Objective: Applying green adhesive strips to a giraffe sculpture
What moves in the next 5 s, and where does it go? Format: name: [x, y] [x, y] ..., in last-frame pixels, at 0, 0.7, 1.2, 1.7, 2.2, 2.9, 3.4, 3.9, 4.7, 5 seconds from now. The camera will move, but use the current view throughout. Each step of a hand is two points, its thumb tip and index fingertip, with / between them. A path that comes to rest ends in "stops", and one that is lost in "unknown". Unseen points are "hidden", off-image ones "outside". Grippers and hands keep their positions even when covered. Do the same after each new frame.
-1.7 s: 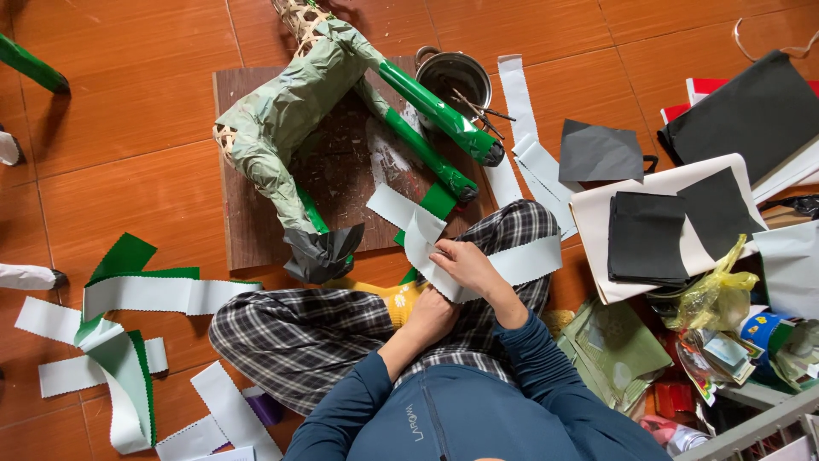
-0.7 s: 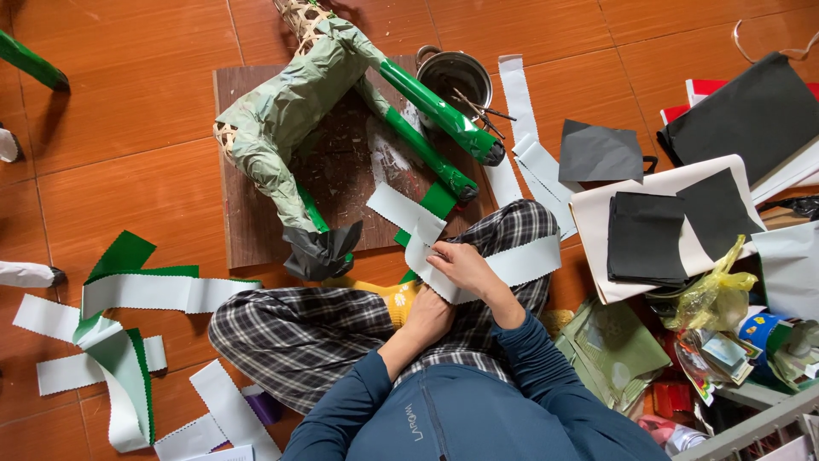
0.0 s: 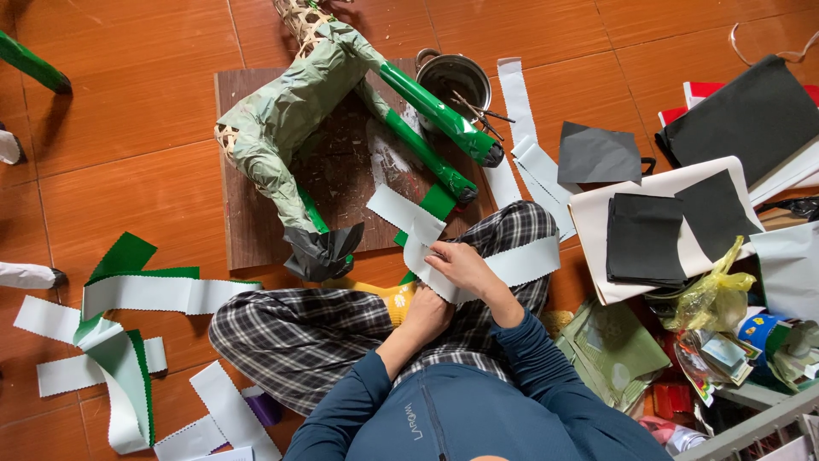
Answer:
long green adhesive strip with white back: [493, 269] [490, 271] [493, 269] [460, 288] [506, 316] [480, 287] [481, 291] [477, 289] stops
long green adhesive strip with white back: [525, 262] [522, 264] [522, 263] [484, 304] [537, 336] [505, 307] [505, 308] [501, 308] [496, 305] [496, 304]
left hand: [458, 303]/[445, 307] [458, 305]/[450, 308] [453, 311]/[445, 307] [396, 243]/[422, 242] [456, 317]/[451, 310] [450, 299]/[436, 297] [449, 300]/[439, 302] [449, 300]/[439, 302] [457, 307]/[454, 301] [463, 303]/[456, 302]
right hand: [429, 259]/[429, 256] [429, 261]/[428, 258] [434, 255]/[433, 253] [487, 314]/[480, 290] [597, 348]/[601, 340] [461, 249]/[461, 247] stops

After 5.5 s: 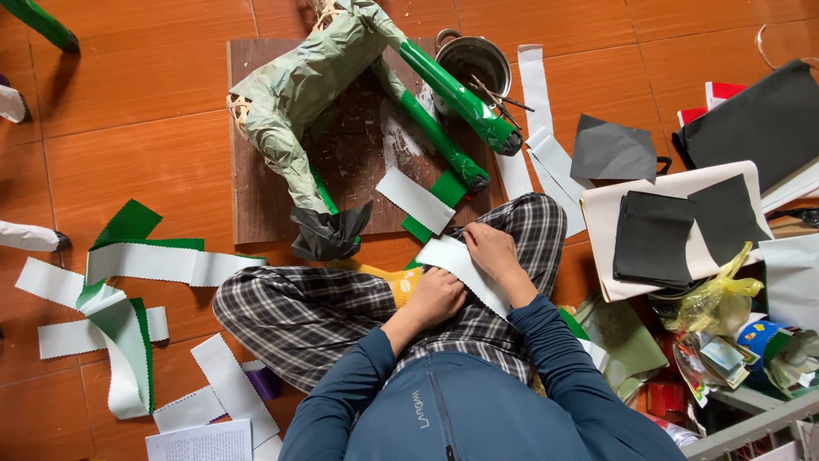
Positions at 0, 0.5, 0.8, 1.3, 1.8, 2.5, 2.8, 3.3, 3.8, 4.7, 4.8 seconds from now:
paper-covered woven giraffe sculpture: [310, 73] [310, 73] [310, 73] [298, 165] [304, 169] [301, 162] [294, 140] [318, 91] [317, 93] stops
long green adhesive strip with white back: [476, 278] [375, 263] [375, 263] [375, 263] [375, 263] [375, 263] [375, 263] [375, 263] [375, 263] [500, 289] [503, 291]
crumpled black paper piece: [329, 232] [329, 232] [329, 232] [318, 237] [329, 234] [353, 230] [346, 234] [350, 258] [345, 252] [317, 253] [316, 255]
left hand: [465, 290]/[455, 292] [434, 287]/[426, 292] [365, 282]/[362, 266] [330, 241]/[335, 237] [340, 223]/[324, 209] [348, 218]/[332, 207] [344, 217]/[338, 210] [334, 228]/[339, 223] [338, 235]/[341, 232] [305, 237]/[317, 237] [305, 240]/[317, 241]
right hand: [465, 233]/[466, 231] [465, 219]/[461, 214] [361, 226]/[357, 201] [323, 236]/[331, 228] [331, 220]/[329, 214] [348, 228]/[354, 215] [343, 211]/[352, 180] [302, 215]/[311, 169] [388, 228]/[391, 196] [471, 265]/[471, 259] [479, 257]/[473, 253]

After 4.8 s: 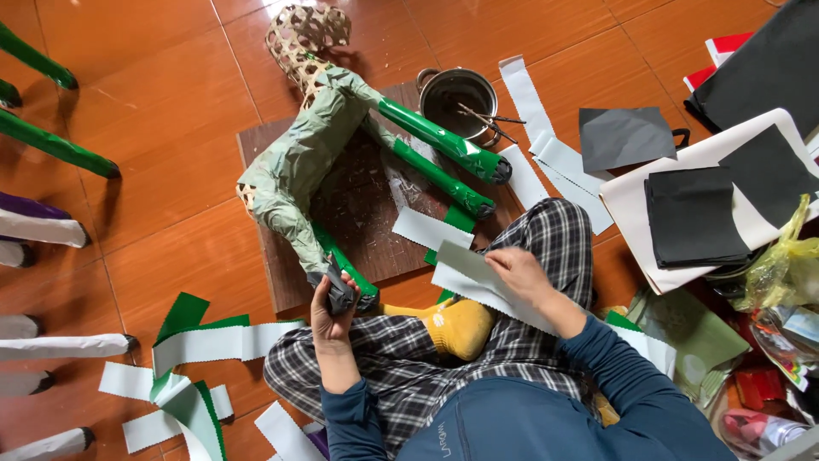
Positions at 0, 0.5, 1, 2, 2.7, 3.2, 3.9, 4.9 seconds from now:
paper-covered woven giraffe sculpture: [307, 145] [305, 145] [294, 145] [291, 142] [288, 150] [260, 193] [284, 220] [284, 220]
long green adhesive strip with white back: [505, 288] [518, 140] [516, 137] [512, 134] [480, 149] [315, 213] [204, 287] [287, 241]
crumpled black paper piece: [337, 288] [336, 297] [305, 304] [307, 301] [321, 303] [327, 285] hidden [347, 284]
left hand: [324, 276]/[335, 275] [321, 287]/[332, 270] [290, 297]/[303, 277] [290, 290]/[304, 270] [300, 290]/[322, 287] [305, 265]/[329, 266] [261, 301]/[281, 287] [307, 283]/[311, 284]
right hand: [488, 260]/[483, 257] [511, 114]/[515, 118] [453, 112]/[452, 108] [452, 143]/[433, 132] [483, 130]/[454, 111] [401, 224]/[386, 207] [308, 288]/[287, 277] [354, 255]/[356, 253]

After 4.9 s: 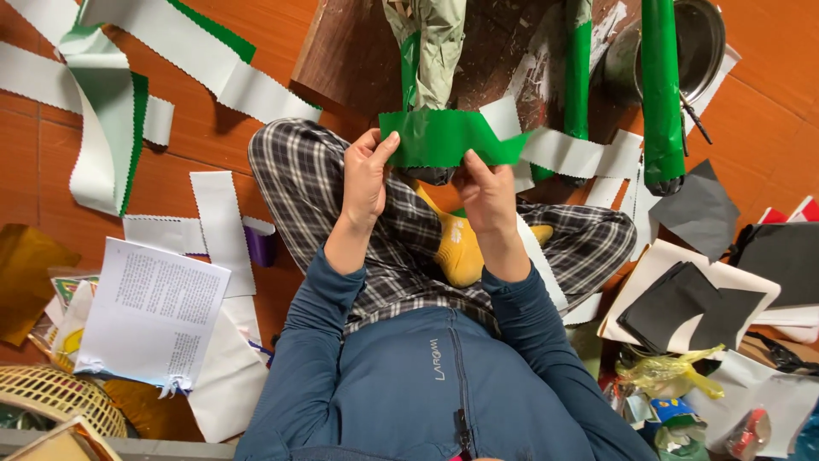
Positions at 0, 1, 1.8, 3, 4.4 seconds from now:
paper-covered woven giraffe sculpture: [433, 32] outside outside outside outside
long green adhesive strip with white back: [505, 141] [527, 151] [567, 150] [494, 170] [498, 127]
left hand: [397, 134]/[397, 138] [446, 151]/[429, 117] [420, 121]/[438, 117] [389, 149]/[380, 122] [375, 121]/[372, 122]
right hand: [469, 155]/[471, 153] [459, 152]/[466, 144] [456, 168]/[489, 123] [429, 126]/[436, 99] [430, 116]/[444, 98]

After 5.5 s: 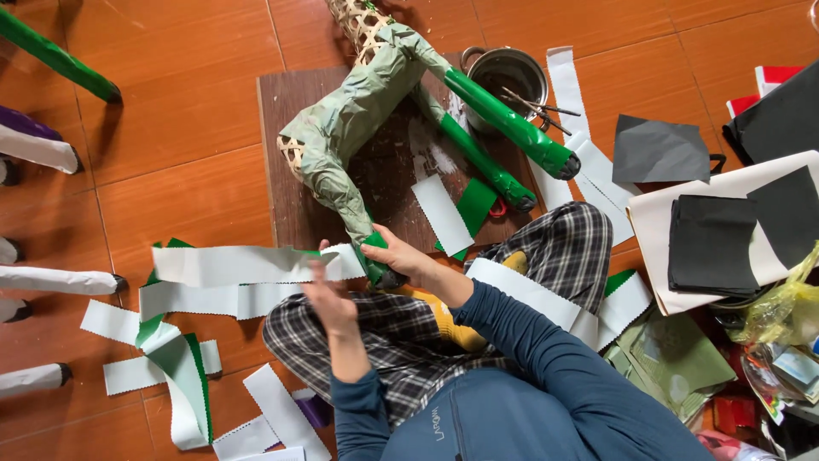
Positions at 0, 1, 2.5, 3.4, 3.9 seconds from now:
paper-covered woven giraffe sculpture: [352, 109] [329, 157] [328, 183] [334, 129] [345, 119]
long green adhesive strip with white back: [262, 264] [441, 230] [382, 217] [391, 214] [403, 187]
left hand: [322, 261]/[309, 251] [383, 250]/[365, 242] [354, 261]/[320, 252] [373, 232]/[364, 221] [377, 230]/[351, 220]
right hand: [358, 247]/[369, 225] [397, 235]/[400, 246] [354, 250]/[360, 240] [383, 216]/[396, 238] [416, 197]/[418, 210]

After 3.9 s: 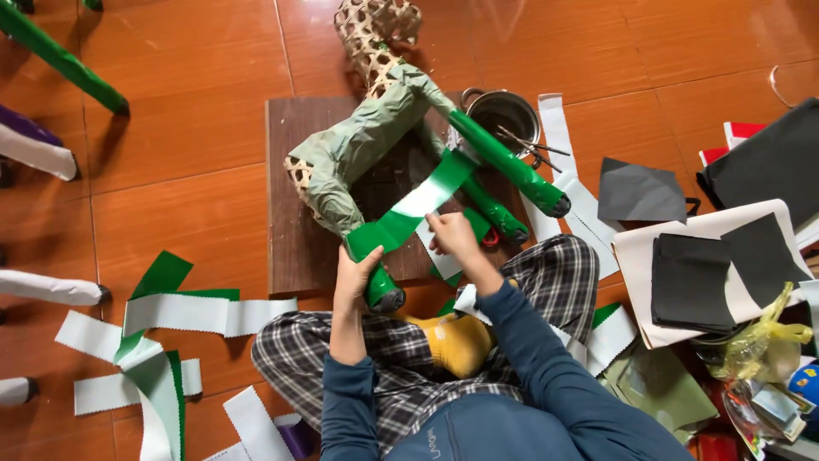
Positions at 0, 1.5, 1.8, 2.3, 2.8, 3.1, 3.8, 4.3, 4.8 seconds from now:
paper-covered woven giraffe sculpture: [362, 138] [362, 138] [354, 146] [351, 157] [344, 155] [346, 148] [348, 147] [360, 141] [361, 140]
long green adhesive strip with white back: [412, 207] [374, 210] [372, 224] [377, 237] [356, 256] [367, 270] [355, 267] stops
crumpled black paper piece: [388, 301] [392, 308] [388, 319] [394, 325] [391, 324] [392, 322] [382, 322] stops
left hand: [385, 248]/[358, 236] [355, 233]/[326, 232] [359, 248]/[358, 243] [379, 253]/[348, 245] [381, 256]/[337, 235] [352, 231]/[299, 219] [317, 219]/[302, 214] [319, 218]/[292, 203] [309, 216]/[287, 202]
right hand: [424, 218]/[424, 231] [374, 220]/[374, 237] [384, 213]/[383, 220] [427, 198]/[430, 192] [327, 209]/[337, 201] [353, 206]/[349, 208] [329, 200]/[328, 228] [335, 206]/[339, 213] [333, 213]/[338, 211]

